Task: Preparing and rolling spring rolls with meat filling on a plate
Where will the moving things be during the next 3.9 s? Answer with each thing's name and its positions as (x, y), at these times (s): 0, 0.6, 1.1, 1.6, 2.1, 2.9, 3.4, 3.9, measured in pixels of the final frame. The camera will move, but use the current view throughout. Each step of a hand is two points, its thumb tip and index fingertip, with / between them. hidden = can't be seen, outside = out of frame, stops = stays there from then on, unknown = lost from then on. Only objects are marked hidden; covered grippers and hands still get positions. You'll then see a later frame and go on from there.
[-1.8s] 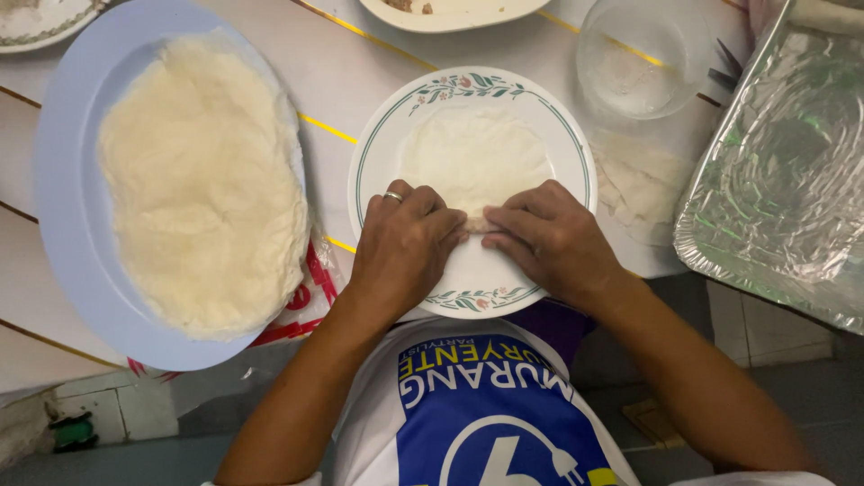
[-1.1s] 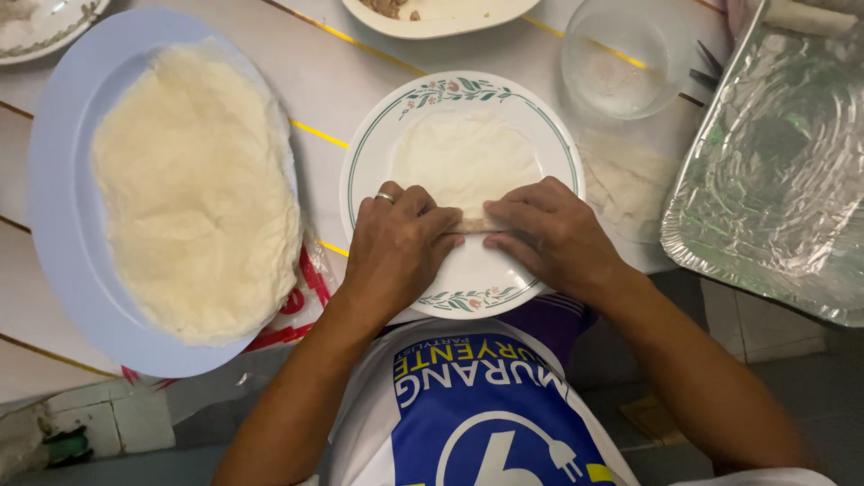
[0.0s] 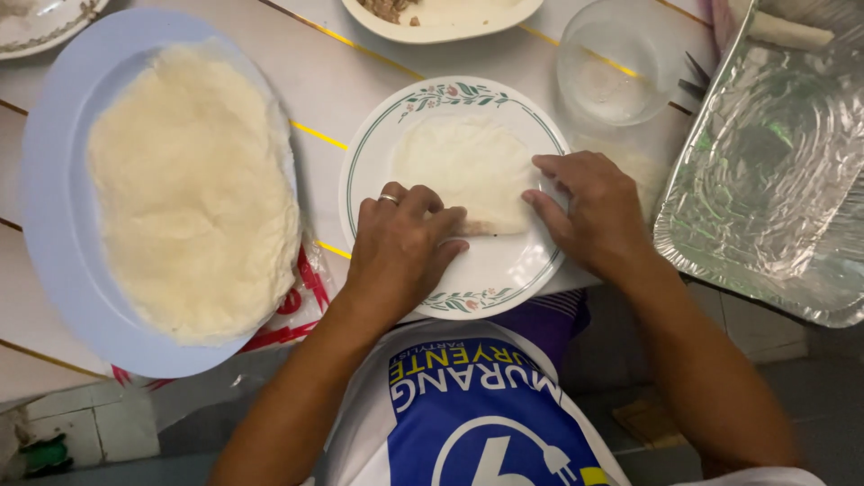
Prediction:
thin spring roll wrapper with meat filling: (464, 175) (464, 176) (460, 177) (460, 177) (457, 178) (450, 179) stops
right hand: (533, 191)/(536, 158) (522, 182)/(531, 153) (518, 178)/(516, 146) (520, 220)/(538, 136) (506, 232)/(507, 163) (493, 231)/(511, 164) (497, 247)/(488, 205) (489, 237)/(479, 218)

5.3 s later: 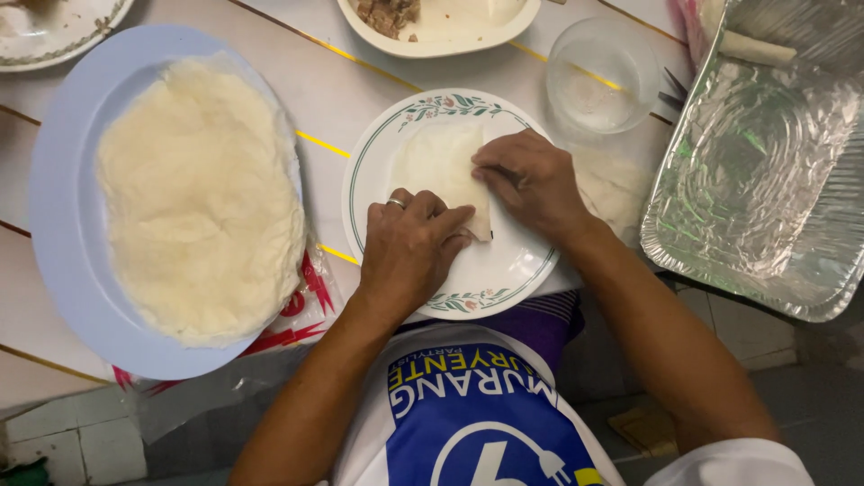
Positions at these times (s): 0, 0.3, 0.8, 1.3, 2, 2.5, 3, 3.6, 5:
left hand: (461, 234)/(469, 212) (462, 235)/(471, 213) (462, 239)/(470, 220) (460, 234)/(468, 221) (462, 234)/(468, 219) (464, 232)/(470, 217) (463, 235)/(470, 220) (463, 238)/(469, 220) (416, 242)/(417, 229)
right hand: (479, 170)/(473, 163) (468, 171)/(464, 159) (464, 171)/(463, 164) (503, 155)/(503, 133) (484, 227)/(478, 223) (490, 238)/(490, 224) (478, 244)/(477, 228) (460, 256)/(461, 198) (456, 231)/(447, 222)

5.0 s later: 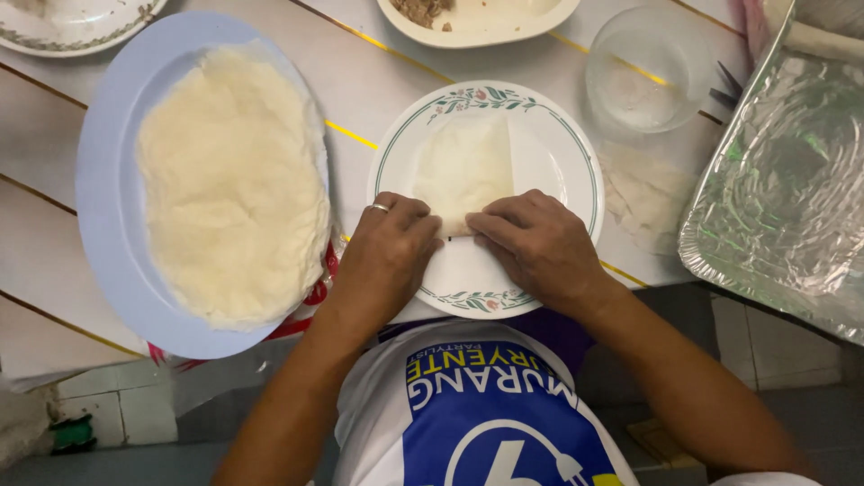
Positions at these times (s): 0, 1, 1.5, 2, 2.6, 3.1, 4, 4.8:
thin spring roll wrapper with meat filling: (463, 175) (467, 176) (474, 173) (477, 175) stops
left hand: (438, 239)/(440, 226) (434, 232)/(445, 232) (459, 231)/(466, 218) (471, 247)/(481, 224) (471, 255)/(477, 238) (472, 263)/(475, 226) (495, 287)/(475, 215) (492, 283)/(475, 216)
right hand: (480, 231)/(470, 221) (484, 234)/(457, 220) (485, 236)/(462, 222) (485, 256)/(469, 213) (434, 188)/(461, 181) (472, 177)/(473, 172) (469, 168)/(473, 157) (455, 155)/(480, 125)

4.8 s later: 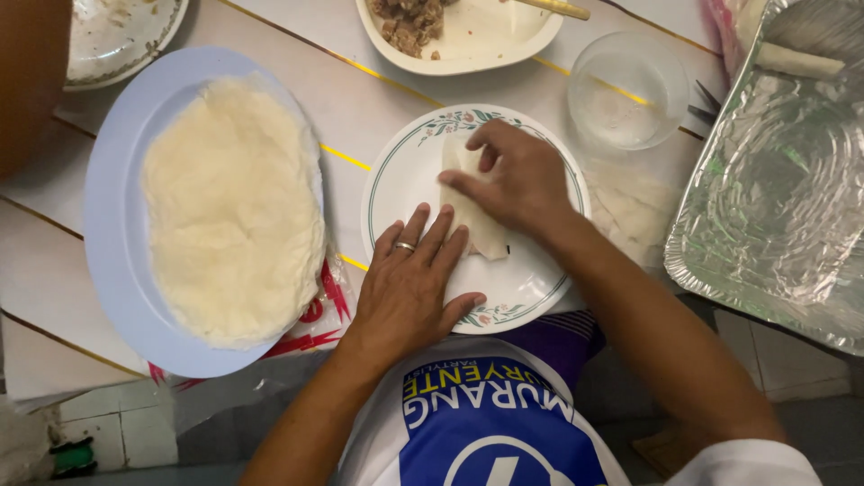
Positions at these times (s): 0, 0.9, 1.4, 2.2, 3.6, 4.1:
left hand: (483, 297)/(465, 232) (480, 295)/(460, 223) (476, 299)/(449, 207) (499, 307)/(468, 220) (496, 301)/(468, 223) (493, 301)/(469, 220)
right hand: (445, 173)/(469, 145) (484, 186)/(479, 181) (456, 171)/(471, 152) (513, 146)/(501, 139) (582, 158)/(602, 123) (476, 252)/(463, 190)

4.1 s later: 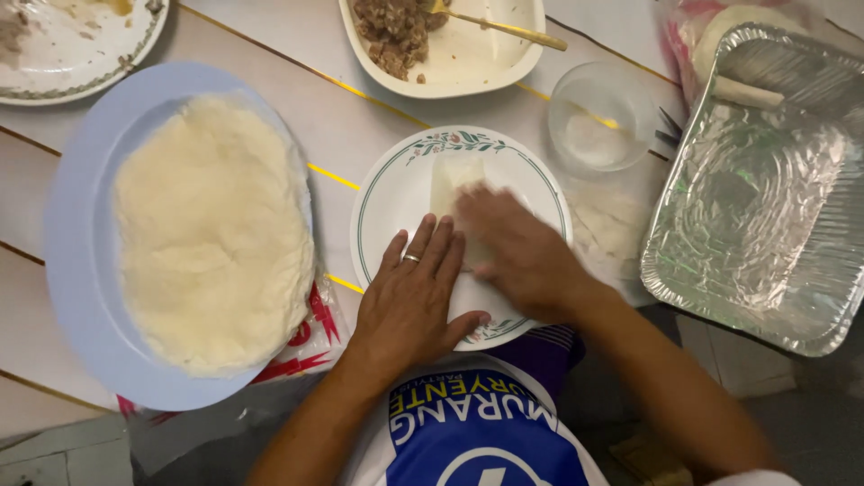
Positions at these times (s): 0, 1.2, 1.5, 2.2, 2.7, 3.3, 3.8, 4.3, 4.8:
right hand: (472, 270)/(457, 209) (463, 229)/(448, 160) (470, 250)/(462, 183) (484, 243)/(481, 177) (554, 169)/(579, 142) (616, 141)/(621, 137) (480, 284)/(466, 206) (465, 267)/(459, 196) (491, 269)/(474, 197)

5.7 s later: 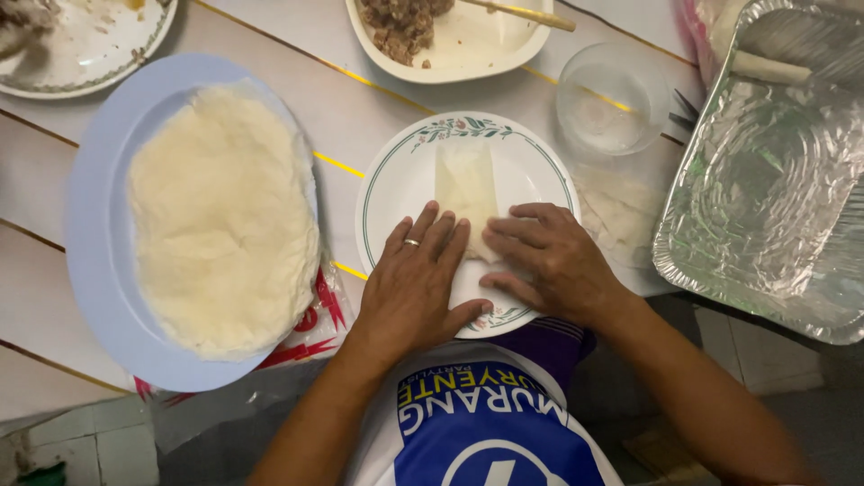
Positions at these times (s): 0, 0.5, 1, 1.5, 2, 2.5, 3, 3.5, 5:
left hand: (488, 310)/(465, 227) (481, 315)/(470, 214) (474, 313)/(462, 230) (459, 281)/(461, 245) (459, 265)/(467, 246) (464, 259)/(472, 244) (460, 249)/(464, 244) (457, 253)/(463, 240) (454, 240)/(458, 223)
right hand: (484, 278)/(484, 241) (471, 268)/(469, 244) (460, 278)/(462, 253) (484, 258)/(483, 248) (483, 258)/(482, 245) (483, 258)/(478, 243) (480, 257)/(479, 237) (482, 248)/(480, 238) (490, 240)/(488, 230)

